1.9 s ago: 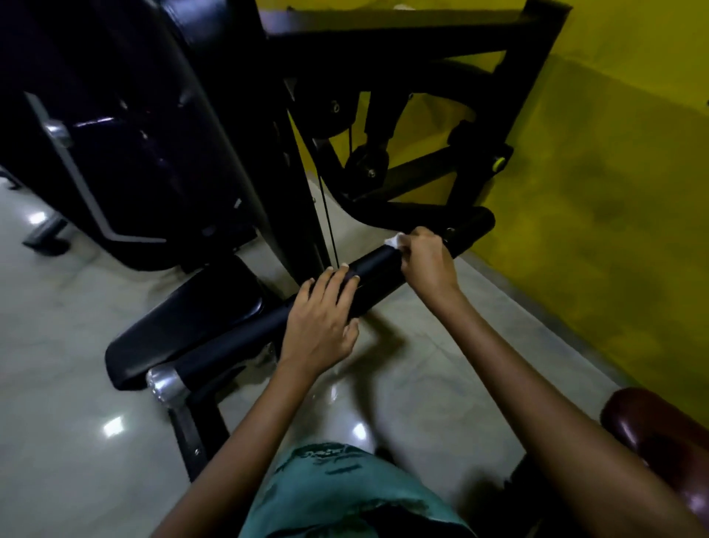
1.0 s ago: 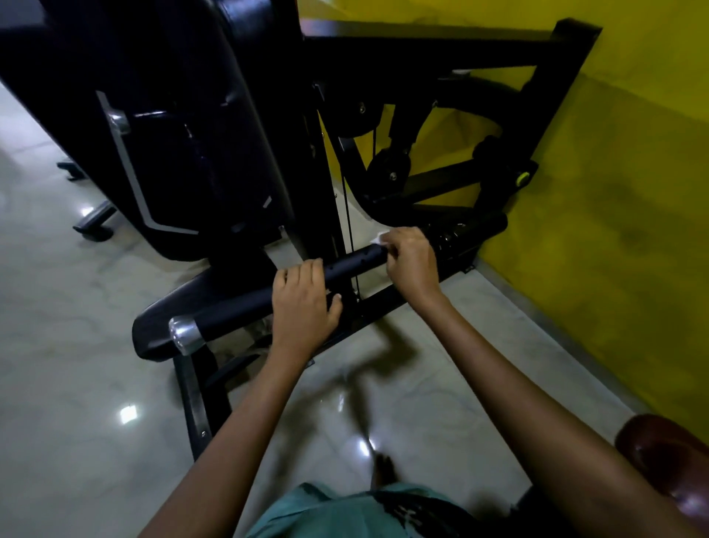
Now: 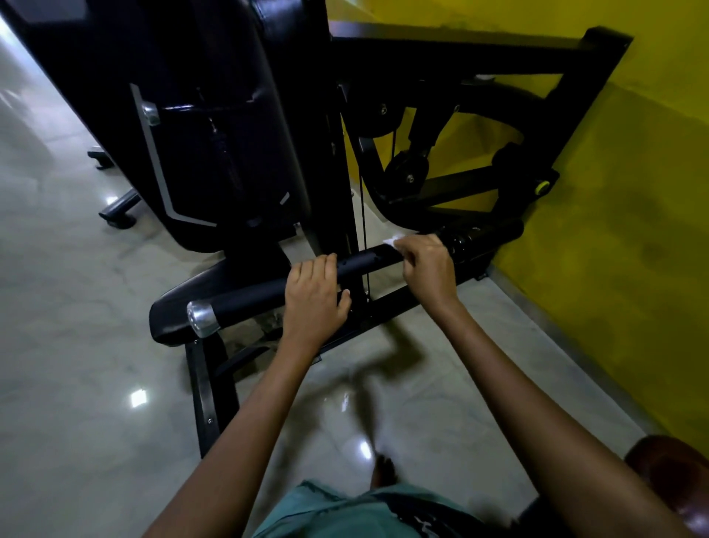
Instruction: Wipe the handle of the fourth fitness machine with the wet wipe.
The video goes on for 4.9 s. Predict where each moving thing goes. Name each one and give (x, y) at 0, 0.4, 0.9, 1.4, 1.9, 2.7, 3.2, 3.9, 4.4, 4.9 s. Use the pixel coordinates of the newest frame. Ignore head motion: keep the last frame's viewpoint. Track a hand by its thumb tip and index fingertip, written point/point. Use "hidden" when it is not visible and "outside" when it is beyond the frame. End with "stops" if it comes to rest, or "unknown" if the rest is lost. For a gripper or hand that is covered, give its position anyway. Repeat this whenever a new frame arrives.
white wet wipe: (393, 241) (385, 245) (365, 246) (346, 257) (347, 257) (339, 265) (323, 264) (313, 267) (284, 273) (254, 279)
left hand: (344, 294)/(326, 262) (344, 296)/(326, 264) (351, 285)/(325, 247) (318, 302)/(294, 269) (318, 301)/(296, 268) (279, 320)/(255, 282) (279, 310)/(257, 279) (280, 310)/(252, 276) (246, 308)/(220, 291) (247, 309)/(220, 291)
right hand: (409, 254)/(398, 239) (401, 259)/(389, 246) (374, 255)/(365, 243) (362, 270)/(349, 258) (364, 274)/(348, 258) (348, 278)/(343, 265) (333, 279)/(324, 267) (328, 280)/(315, 268) (295, 282)/(285, 276) (270, 298)/(258, 292)

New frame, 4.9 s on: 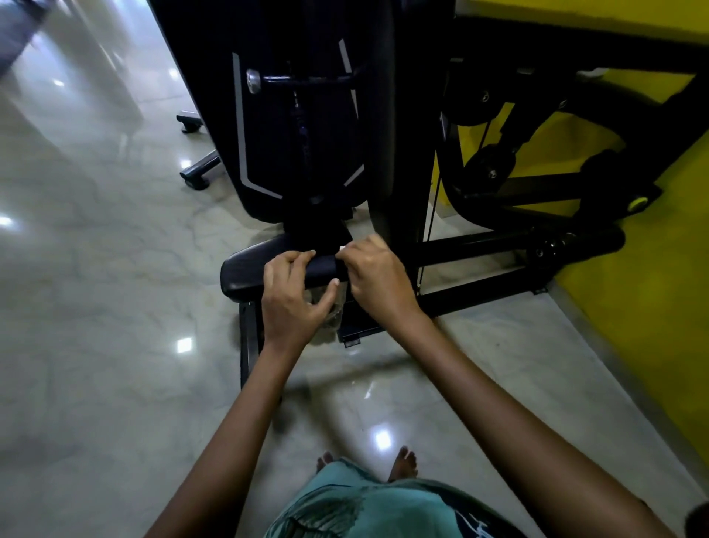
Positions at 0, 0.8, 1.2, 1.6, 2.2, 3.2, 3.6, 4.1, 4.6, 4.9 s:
white wet wipe: (342, 249) (318, 254) (307, 255) (295, 257) (313, 274) (359, 274) (367, 278) (346, 282) (350, 284) (392, 274)
left hand: (331, 276)/(308, 255) (322, 282)/(291, 244) (314, 285)/(289, 242) (312, 287)/(287, 241) (293, 265)/(295, 244) (294, 261)/(297, 267) (316, 248)/(321, 255) (315, 249)/(318, 257) (332, 256)/(330, 243) (340, 263)/(320, 269)
right hand: (354, 269)/(343, 262) (330, 269)/(320, 268) (312, 267)/(304, 267) (309, 276)/(304, 274) (335, 285)/(321, 274) (360, 276)/(364, 268) (372, 278)/(379, 270) (352, 277)/(352, 278) (356, 276)/(359, 279) (399, 269)/(402, 270)

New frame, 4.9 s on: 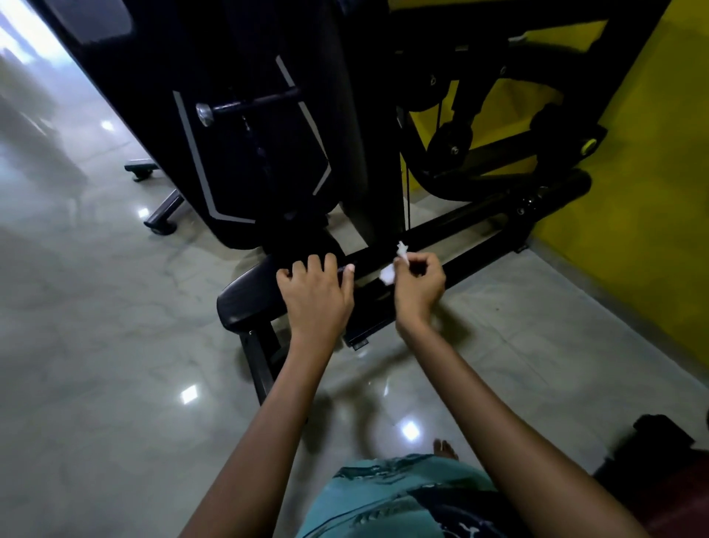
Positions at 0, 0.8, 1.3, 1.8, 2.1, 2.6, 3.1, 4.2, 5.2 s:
white wet wipe: (394, 264) (415, 258) (429, 251) (440, 244) (487, 221) (488, 191) (494, 188) (477, 201) (416, 225)
left hand: (343, 266)/(324, 278) (372, 263)/(355, 255) (376, 260)/(353, 254) (408, 262)/(381, 244) (407, 263)/(381, 239) (405, 262)/(380, 237) (407, 263)/(382, 236) (401, 268)/(381, 236) (404, 279)/(382, 239)
right hand: (399, 259)/(403, 258) (418, 250)/(424, 248) (431, 248)/(437, 243) (444, 240)/(451, 235) (491, 219)/(498, 214) (502, 185)/(495, 181) (508, 197)/(505, 196) (478, 199)/(477, 210) (435, 229)/(422, 221)

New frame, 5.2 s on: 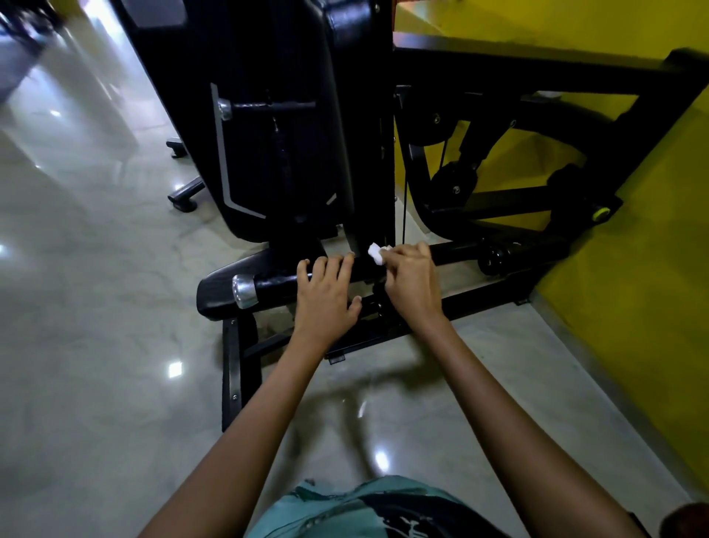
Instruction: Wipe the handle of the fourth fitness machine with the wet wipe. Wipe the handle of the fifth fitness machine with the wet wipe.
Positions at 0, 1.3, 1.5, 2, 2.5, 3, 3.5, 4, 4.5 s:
white wet wipe: (377, 253) (337, 267) (295, 265) (259, 282) (278, 288) (221, 293) (111, 323) (38, 353) outside
left hand: (356, 303)/(343, 259) (278, 302)/(265, 265) (269, 302)/(254, 265) (266, 303)/(243, 257) (266, 305)/(245, 260) (208, 331)/(175, 281) (134, 385)/(118, 365) outside outside
right hand: (393, 261)/(384, 250) (353, 274)/(337, 269) (306, 278)/(294, 269) (284, 311)/(263, 302) (303, 304)/(288, 296) (230, 293)/(224, 298) (106, 325)/(119, 319) (33, 359)/(54, 349) outside

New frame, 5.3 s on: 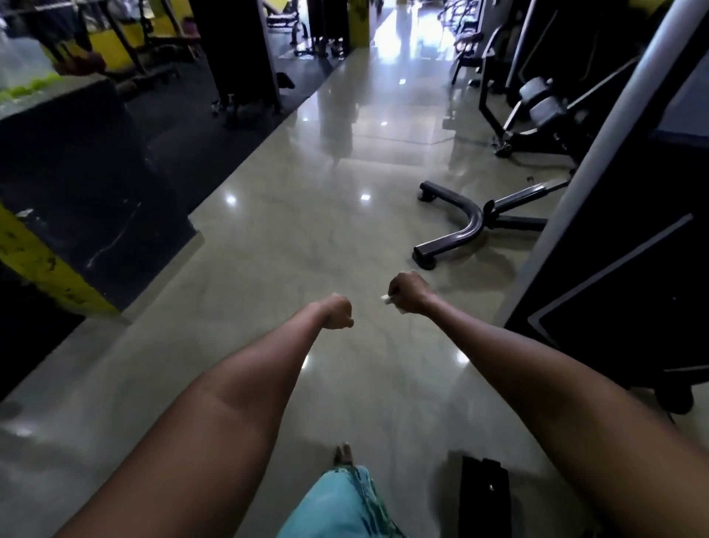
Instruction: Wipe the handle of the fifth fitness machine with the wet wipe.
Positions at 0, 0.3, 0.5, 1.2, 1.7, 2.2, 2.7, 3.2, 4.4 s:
white wet wipe: (388, 300) (395, 231) (402, 212) (416, 142) (471, 133) (523, 135) (527, 131) stops
left hand: (349, 321)/(342, 321) (360, 249)/(356, 250) (374, 223)/(370, 226) (403, 150)/(399, 153) (451, 132)/(449, 137) (505, 135)/(503, 130) (516, 143)/(513, 129) (516, 147)/(510, 134) (523, 138)/(508, 129)
right hand: (392, 303)/(394, 304) (394, 235)/(400, 237) (405, 215)/(406, 215) (420, 142)/(419, 144) (470, 130)/(472, 134) (526, 134)/(524, 137) (532, 132)/(530, 132) (532, 133)/(529, 136) (539, 133)/(531, 132)

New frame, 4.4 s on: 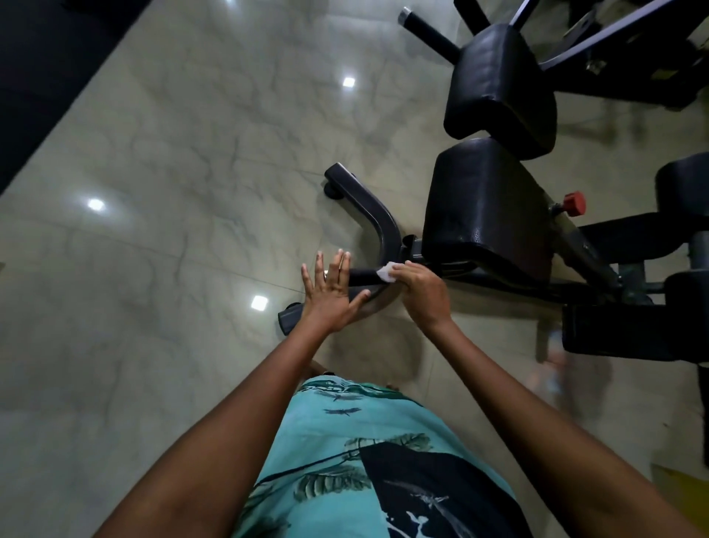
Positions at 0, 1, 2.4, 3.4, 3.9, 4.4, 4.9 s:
white wet wipe: (387, 272) (427, 272) hidden (265, 253) (135, 209) (186, 132) (304, 65)
left hand: (366, 289)/(344, 250) (363, 299)/(346, 259) (361, 302)/(343, 255) (255, 282)/(246, 261) (110, 236)/(110, 237) (155, 157)/(158, 160) (277, 66)/(283, 70)
right hand: (404, 285)/(390, 274) (433, 283)/(427, 272) (373, 276)/(364, 275) (265, 246)/(255, 242) (139, 205)/(137, 204) (188, 130)/(189, 130) (306, 65)/(307, 68)

